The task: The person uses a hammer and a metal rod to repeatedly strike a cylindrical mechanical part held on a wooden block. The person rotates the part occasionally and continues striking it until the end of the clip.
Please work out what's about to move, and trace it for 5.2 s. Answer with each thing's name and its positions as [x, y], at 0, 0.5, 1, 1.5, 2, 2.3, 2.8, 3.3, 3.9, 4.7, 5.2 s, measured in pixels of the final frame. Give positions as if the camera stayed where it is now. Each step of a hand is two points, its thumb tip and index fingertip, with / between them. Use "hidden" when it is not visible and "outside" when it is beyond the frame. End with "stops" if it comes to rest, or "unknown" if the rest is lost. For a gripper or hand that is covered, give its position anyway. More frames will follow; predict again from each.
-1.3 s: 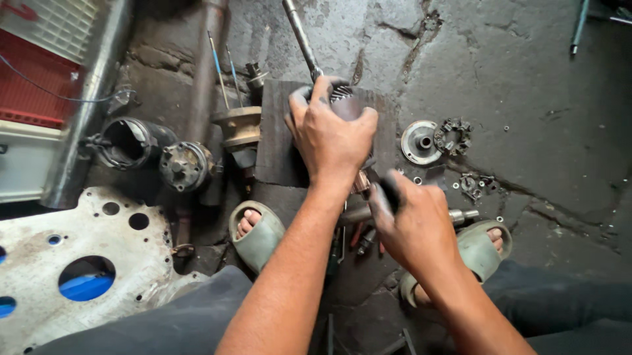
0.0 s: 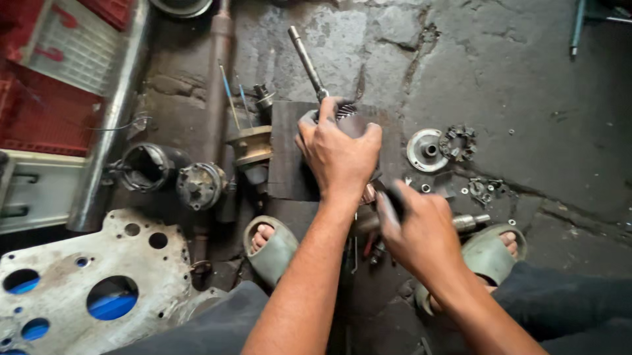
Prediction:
motor armature with steel shaft and copper commutator: [347, 129] [349, 128] [351, 130] [348, 130] [346, 132] [348, 130] [343, 135] [344, 133] [343, 136] [342, 132] [323, 123]
small dark folded piece of sandpaper: [386, 194] [394, 207] [394, 207] [389, 201] [383, 195] [397, 235] [429, 199] [429, 195] [412, 197] [433, 198] [424, 198]
left hand: [370, 124]/[340, 101] [369, 123]/[339, 99] [372, 126]/[343, 103] [370, 127]/[340, 105] [368, 128]/[338, 107] [369, 128]/[339, 105] [364, 126]/[338, 104] [365, 125]/[339, 105] [363, 131]/[338, 111] [366, 128]/[331, 105] [356, 128]/[281, 107]
right hand: [380, 198]/[387, 195] [382, 203]/[390, 202] [383, 207]/[390, 204] [379, 204]/[386, 204] [376, 198]/[382, 201] [389, 241]/[393, 225] [419, 208]/[425, 198] [423, 201]/[426, 196] [414, 207]/[411, 209] [420, 200]/[428, 190] [422, 203]/[429, 206]

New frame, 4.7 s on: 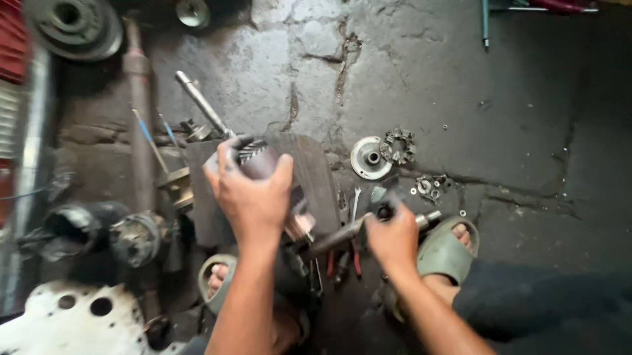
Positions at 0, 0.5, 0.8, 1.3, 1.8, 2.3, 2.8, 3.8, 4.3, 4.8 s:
motor armature with steel shaft and copper commutator: [260, 166] [248, 172] [254, 167] [259, 169] [257, 194] [254, 226] [250, 272] [341, 148] [339, 154] [352, 244]
left hand: [284, 156]/[242, 139] [278, 156]/[191, 149] [274, 158]/[194, 151] [272, 162]/[191, 148] outside [180, 64]/[90, 23] outside outside [13, 168]/outside [259, 137]/[153, 58]
right hand: [371, 213]/[379, 201] [381, 211]/[390, 212] [372, 207]/[374, 199] [363, 208]/[364, 202] [223, 27]/outside [252, 151]/[276, 67] [293, 197]/[330, 140] [344, 138]/[371, 122] [343, 146]/[353, 125] [498, 44]/outside

